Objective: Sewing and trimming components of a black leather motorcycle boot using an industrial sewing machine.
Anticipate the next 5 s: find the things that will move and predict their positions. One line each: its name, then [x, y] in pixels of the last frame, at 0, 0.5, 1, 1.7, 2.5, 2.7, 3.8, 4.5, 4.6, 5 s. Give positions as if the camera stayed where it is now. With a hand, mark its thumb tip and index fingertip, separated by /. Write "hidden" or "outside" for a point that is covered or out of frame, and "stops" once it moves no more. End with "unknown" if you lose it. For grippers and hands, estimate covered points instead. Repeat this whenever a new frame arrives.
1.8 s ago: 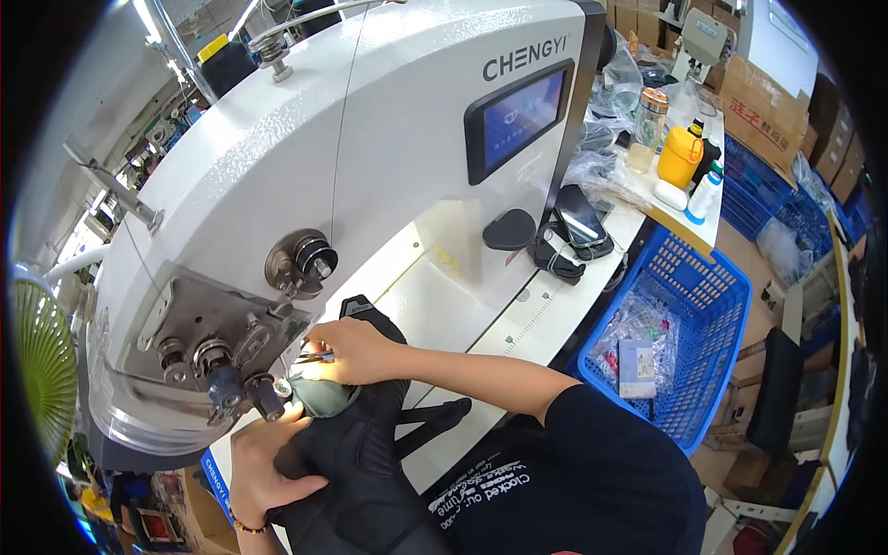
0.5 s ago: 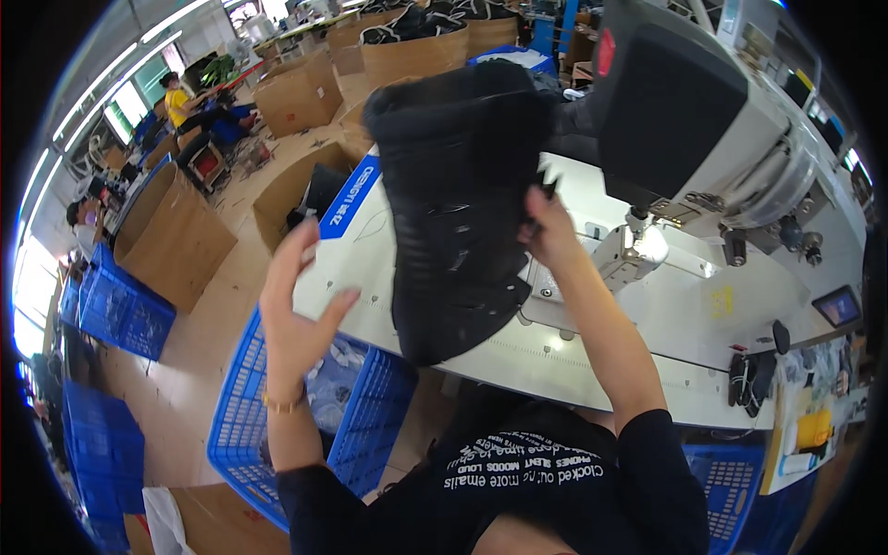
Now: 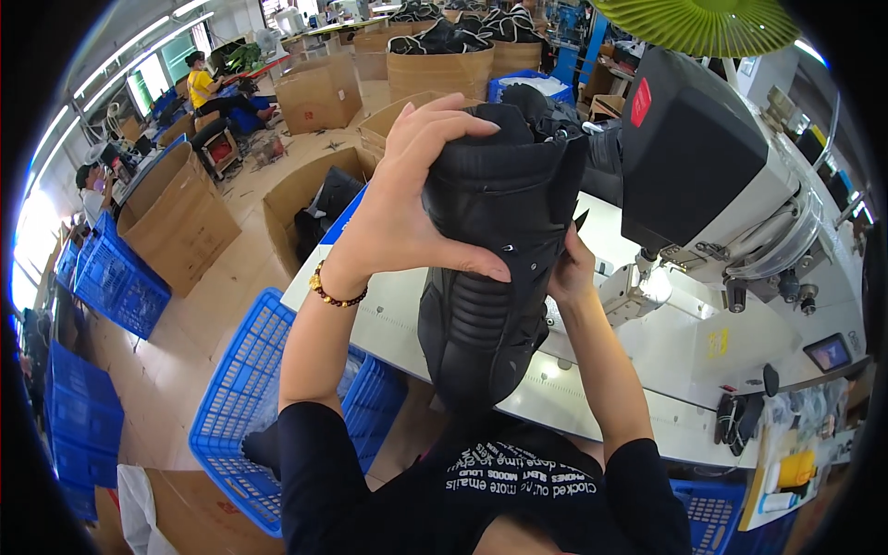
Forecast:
black leather motorcycle boot: [493, 250] [498, 257] [522, 265] [457, 344] [462, 346] [460, 347] [459, 366] [474, 342] stops
thread snips: [577, 225] [578, 220] [581, 271] [587, 378] [560, 348] [558, 344] [533, 333] [532, 302] [539, 303] [534, 296]
left hand: [494, 278]/[486, 124] [526, 213]/[507, 174] [554, 187]/[541, 176] [483, 257]/[471, 277] [481, 297]/[471, 294] [473, 282]/[463, 288] [510, 336]/[504, 332] [490, 382]/[455, 275] [491, 381]/[460, 273] [493, 383]/[467, 274]
right hand: [573, 223]/[539, 204] [571, 214]/[540, 209] [570, 271]/[567, 251] [564, 375]/[555, 375] [540, 364]/[558, 333] [538, 357]/[557, 332] [534, 350]/[544, 327] [514, 302]/[505, 317] [519, 305]/[512, 317] [517, 299]/[516, 312]

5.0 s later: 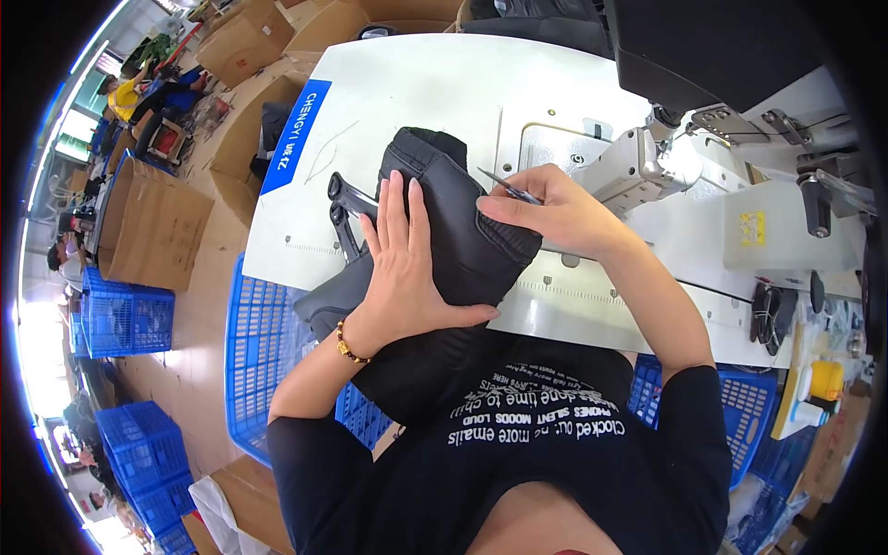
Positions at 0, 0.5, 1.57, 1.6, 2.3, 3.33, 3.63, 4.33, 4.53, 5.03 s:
black leather motorcycle boot: [447, 275] [447, 273] [444, 270] [445, 269] [443, 269] [402, 267] [397, 263] [404, 273] [399, 257] [369, 167]
thread snips: [513, 190] [519, 188] [565, 172] [568, 175] [554, 237] [552, 152] [542, 162] [516, 179] [525, 189] [556, 157]
right hand: [489, 201]/[496, 214] [498, 204]/[482, 215] [535, 195]/[523, 197] [544, 190]/[528, 187] [537, 262]/[520, 234] [513, 179]/[498, 169] [509, 184]/[479, 163] [498, 216]/[505, 200] [503, 218]/[510, 210] [521, 189]/[523, 144]

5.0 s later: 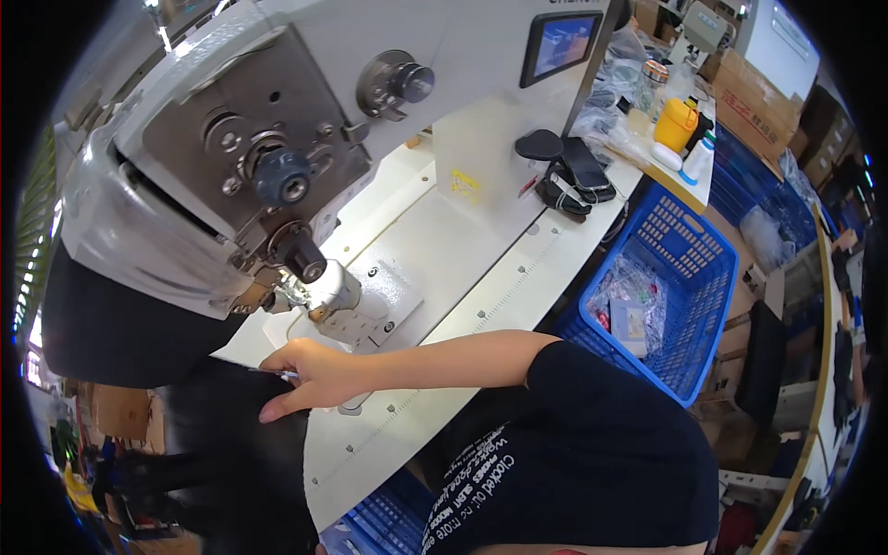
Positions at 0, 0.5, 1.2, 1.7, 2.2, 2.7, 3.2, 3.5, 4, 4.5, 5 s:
black leather motorcycle boot: [236, 465] [302, 461] [283, 471] [279, 463] [305, 446] [322, 448] [329, 450] [335, 455] [267, 458] [281, 490] [276, 507]
thread snips: [282, 375] [316, 355] [303, 373] [308, 381] [314, 354] [327, 373] [327, 363] [348, 373] [343, 408] [357, 421] [371, 427]
left hand: [289, 507]/[282, 493] [302, 541]/[277, 529] outside/[286, 547] [313, 546]/[281, 542] [351, 528]/[333, 525] [372, 532]/[355, 529] [368, 531]/[352, 527] [363, 529]/[349, 525] [320, 544]/[300, 539] outside/[273, 545] unknown
right hand: [276, 422]/[269, 383] [299, 374]/[308, 380] [287, 399]/[305, 413] [280, 392]/[279, 410] [300, 366]/[294, 391] [305, 388]/[318, 407] [310, 383]/[315, 402] [324, 395]/[332, 404] [336, 438]/[313, 430] [349, 458]/[321, 443] [359, 465]/[331, 449]

